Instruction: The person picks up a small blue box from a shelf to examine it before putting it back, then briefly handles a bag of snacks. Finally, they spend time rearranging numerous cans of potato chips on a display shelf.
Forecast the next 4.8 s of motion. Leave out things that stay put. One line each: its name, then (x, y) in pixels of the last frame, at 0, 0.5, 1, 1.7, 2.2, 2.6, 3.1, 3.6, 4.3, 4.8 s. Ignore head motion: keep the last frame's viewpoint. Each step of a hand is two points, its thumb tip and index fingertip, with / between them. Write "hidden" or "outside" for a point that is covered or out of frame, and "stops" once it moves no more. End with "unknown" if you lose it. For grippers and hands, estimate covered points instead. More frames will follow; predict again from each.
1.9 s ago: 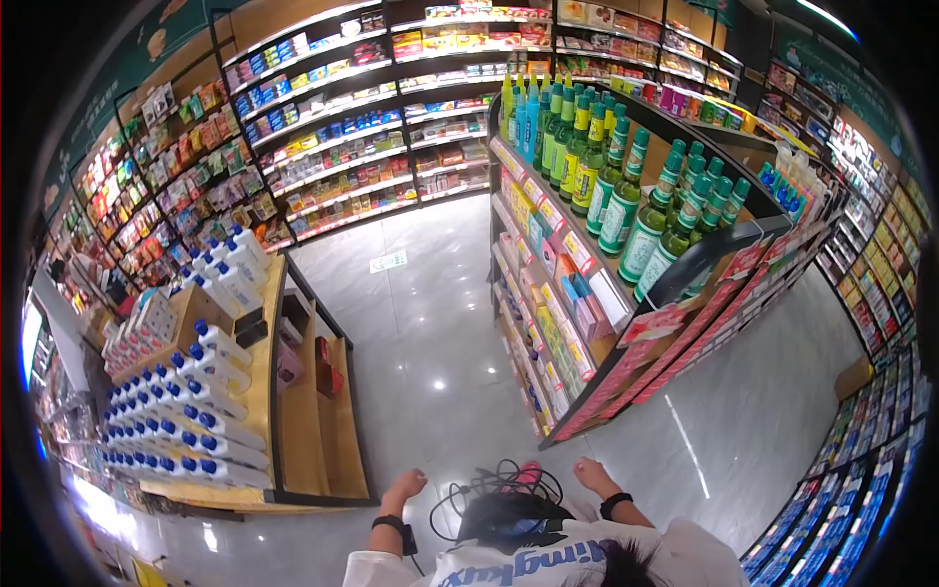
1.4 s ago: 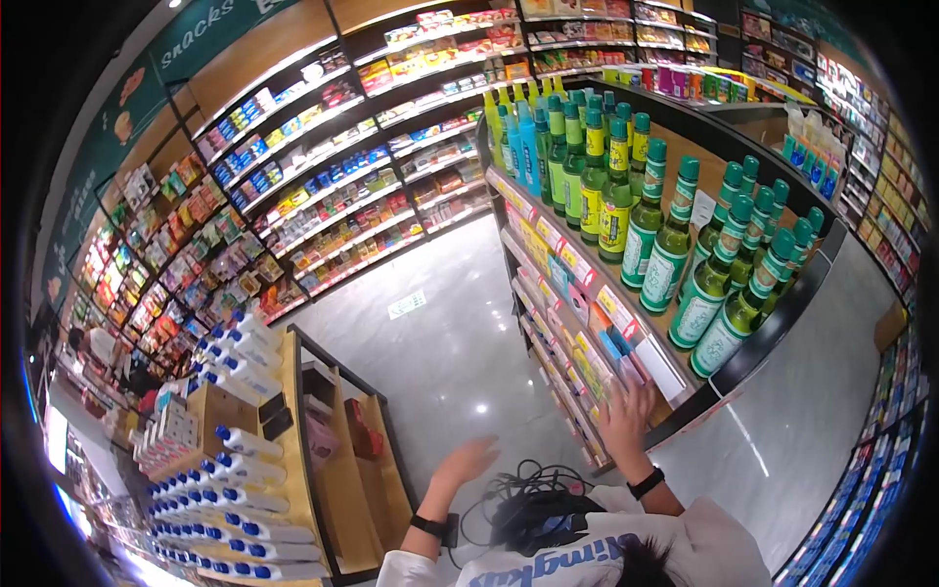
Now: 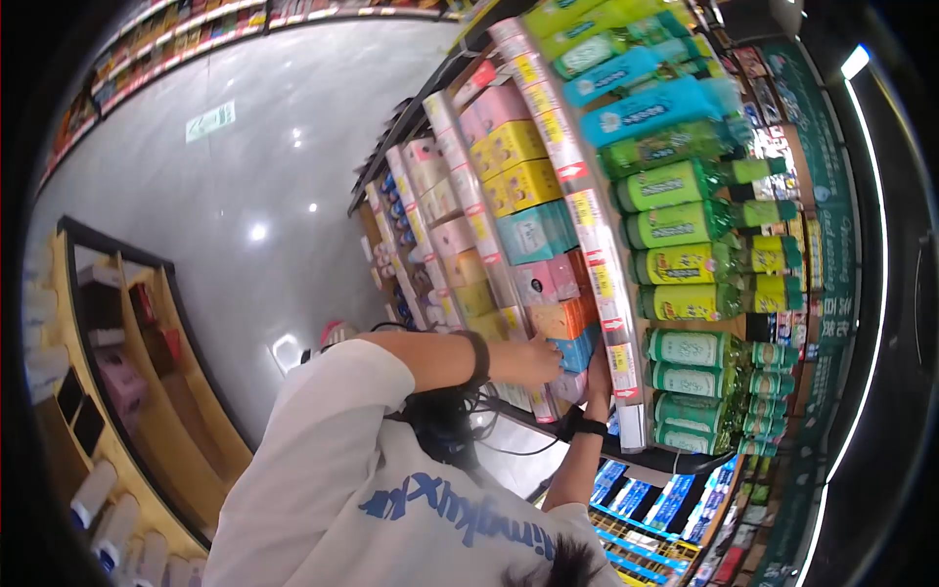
left hand: (537, 380)/(546, 372) (541, 375)/(544, 372) (544, 371)/(551, 368) (545, 376)/(551, 369) (541, 374)/(550, 369) (530, 376)/(549, 367) (532, 360)/(543, 361) (529, 358)/(545, 353) (539, 352)/(545, 347) (546, 350)/(557, 342)
right hand: (596, 344)/(602, 340) (603, 336)/(610, 332) (606, 332)/(615, 328) (607, 323)/(614, 320) (600, 317)/(611, 316) (604, 316)/(608, 318) (602, 292)/(610, 291) (600, 287)/(609, 287) (604, 284)/(607, 281) (600, 292)/(603, 285)

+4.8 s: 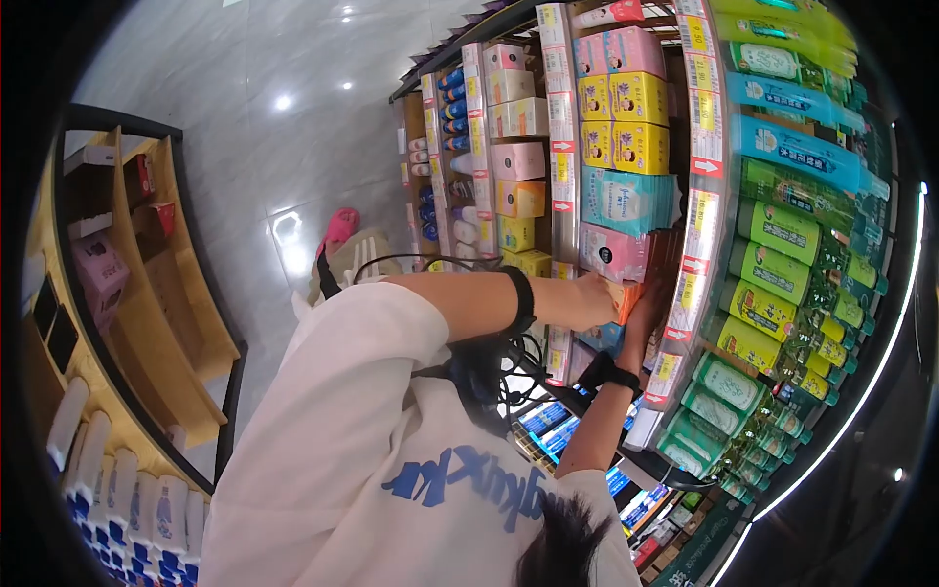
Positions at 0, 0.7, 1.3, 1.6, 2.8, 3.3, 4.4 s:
small blue box: (602, 336) (611, 338) (609, 339) (624, 384) (676, 435) (686, 425) (672, 410)
left hand: (587, 322)/(600, 317) (575, 335)/(592, 332) (590, 334)/(610, 335) (618, 375)/(630, 364) (655, 430)/(680, 412) (666, 419)/(690, 404) (653, 402)/(667, 385)
right hand: (658, 280)/(659, 272) (603, 377)/(623, 375) (584, 397)/(603, 399) (591, 400)/(611, 402) (649, 457)/(676, 426) (659, 449)/(686, 417) (633, 441)/(674, 411)

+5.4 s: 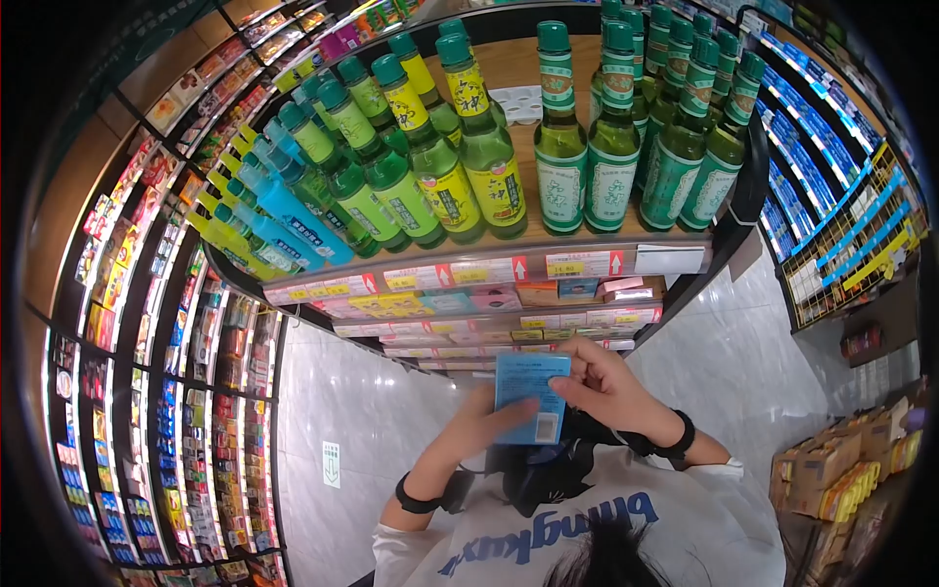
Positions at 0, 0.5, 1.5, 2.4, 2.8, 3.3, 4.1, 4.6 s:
small blue box: (530, 398) (512, 376) (556, 360) (577, 297) (576, 293) (574, 294) (568, 293) (577, 292)
left hand: (525, 402)/(534, 389) (511, 394)/(498, 362) (501, 382)/(513, 361) (521, 362)/(527, 347) (524, 312)/(529, 291) (532, 300)/(528, 283) (531, 307)/(523, 286) (567, 320)/(560, 280)
right hand: (555, 385)/(553, 365) (548, 400)/(541, 366) (583, 361)/(574, 340) (596, 299)/(597, 281) (595, 301)/(594, 273) (592, 296)/(594, 287) (574, 287)/(581, 269) (633, 313)/(668, 279)

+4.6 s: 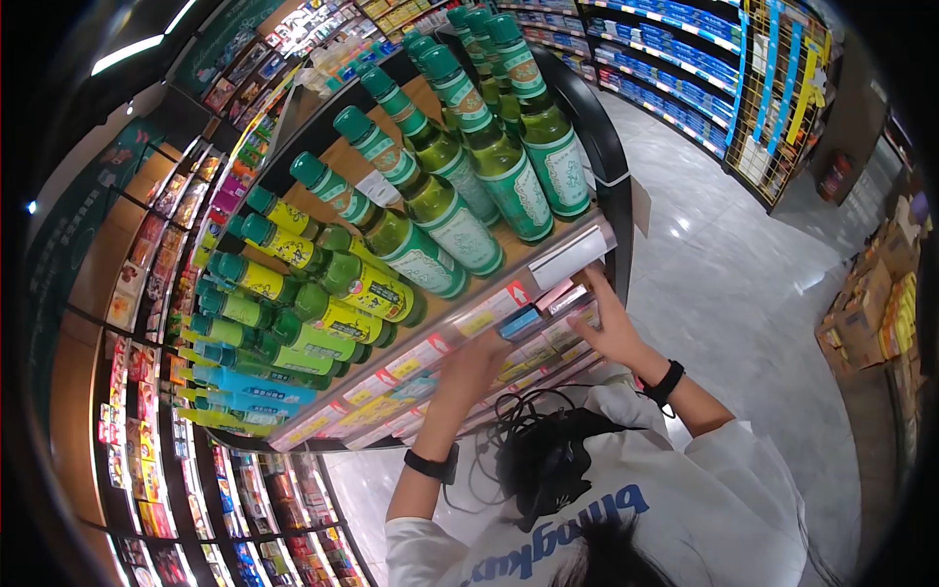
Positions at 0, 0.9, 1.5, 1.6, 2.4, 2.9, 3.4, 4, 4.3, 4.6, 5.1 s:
left hand: (512, 358)/(491, 325) (509, 341)/(498, 314) (450, 433)/(435, 409) (444, 451)/(430, 433) (549, 519)/(533, 518) (561, 550)/(549, 550) outside (380, 550)/(371, 541) (351, 496)/(337, 474) (356, 469)/(334, 441) (360, 464)/(344, 430)
right hand: (570, 319)/(589, 268) (555, 315)/(570, 267) (578, 315)/(581, 285) (579, 322)/(580, 297) (583, 374)/(578, 370) (649, 413)/(645, 398) (501, 522)/(501, 512) (408, 483)/(391, 458) (378, 471)/(369, 434) (370, 467)/(361, 426) (354, 468)/(359, 427)

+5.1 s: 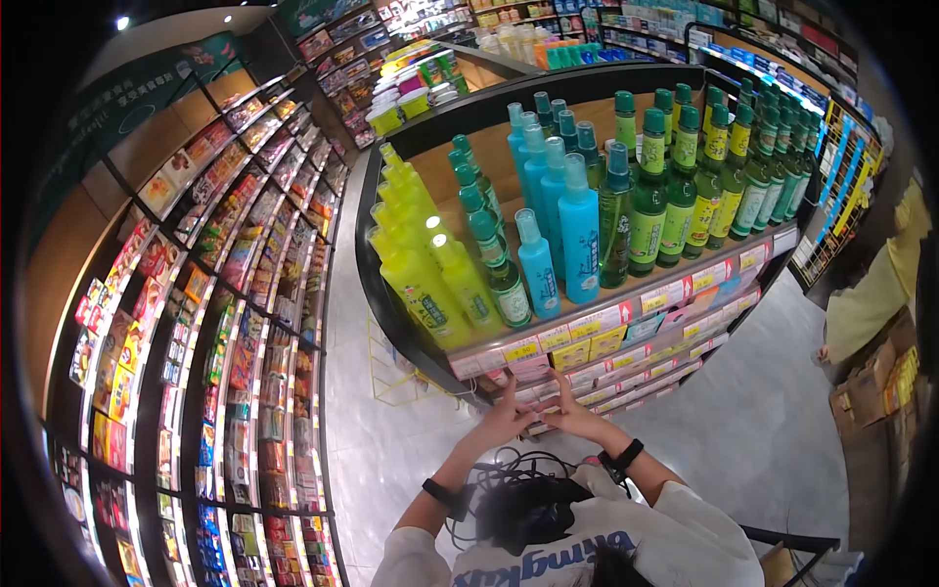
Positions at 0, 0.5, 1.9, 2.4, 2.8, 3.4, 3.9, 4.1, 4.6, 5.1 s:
left hand: (534, 417)/(511, 376) (538, 410)/(514, 373) (547, 402)/(540, 390) (546, 403)/(528, 385) (500, 459)/(489, 430) (417, 522)/(406, 511) (404, 542)/(394, 533) (399, 546)/(390, 538) (394, 551)/(384, 544) (389, 575)/(382, 574)
right hand: (540, 418)/(552, 369) (538, 419)/(555, 369) (624, 365)/(634, 320) (620, 360)/(628, 321) (616, 357)/(629, 326) (536, 296)/(553, 267) (539, 297)/(563, 267) (547, 307)/(566, 278) (424, 426)/(415, 414) (450, 407)/(450, 395)

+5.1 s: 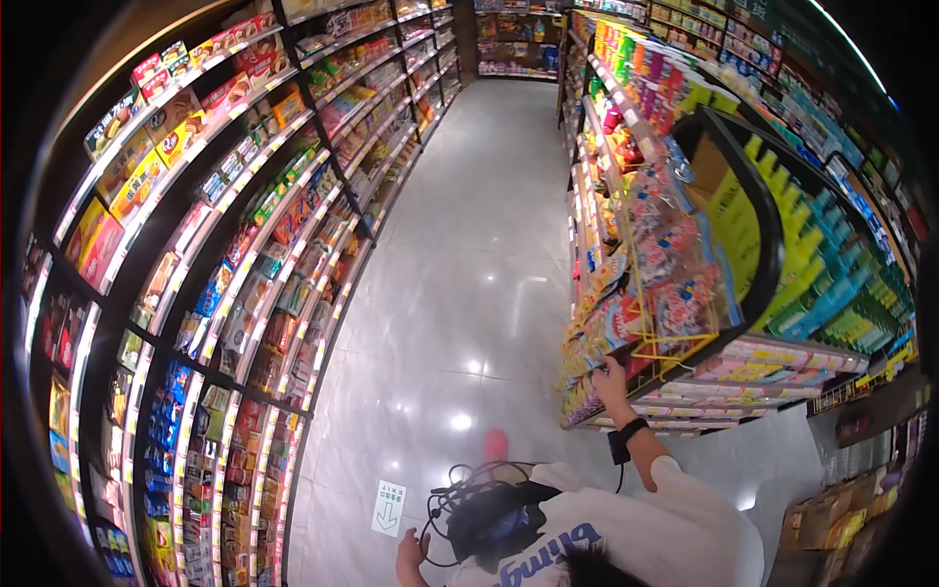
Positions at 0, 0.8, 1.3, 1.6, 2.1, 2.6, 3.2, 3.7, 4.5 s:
red and blue snack bag: (616, 323) (638, 334) (526, 249) (425, 237) (490, 240) (576, 253) (602, 291) (608, 309) (607, 318)
left hand: (430, 535)/(413, 529) (373, 448)/(362, 442) (364, 287)/(369, 276) (415, 275)/(437, 264) (477, 264)/(485, 263) (566, 258)/(561, 266) (572, 293)/(580, 304) (577, 311)/(586, 321) (625, 299)/(634, 302)
right hand: (593, 371)/(596, 359) (621, 352)/(624, 362) (518, 284)/(519, 288) (431, 276)/(436, 281) (487, 260)/(496, 260) (565, 272)/(576, 272) (583, 305)/(585, 305) (588, 322)/(596, 322) (593, 331)/(604, 333)

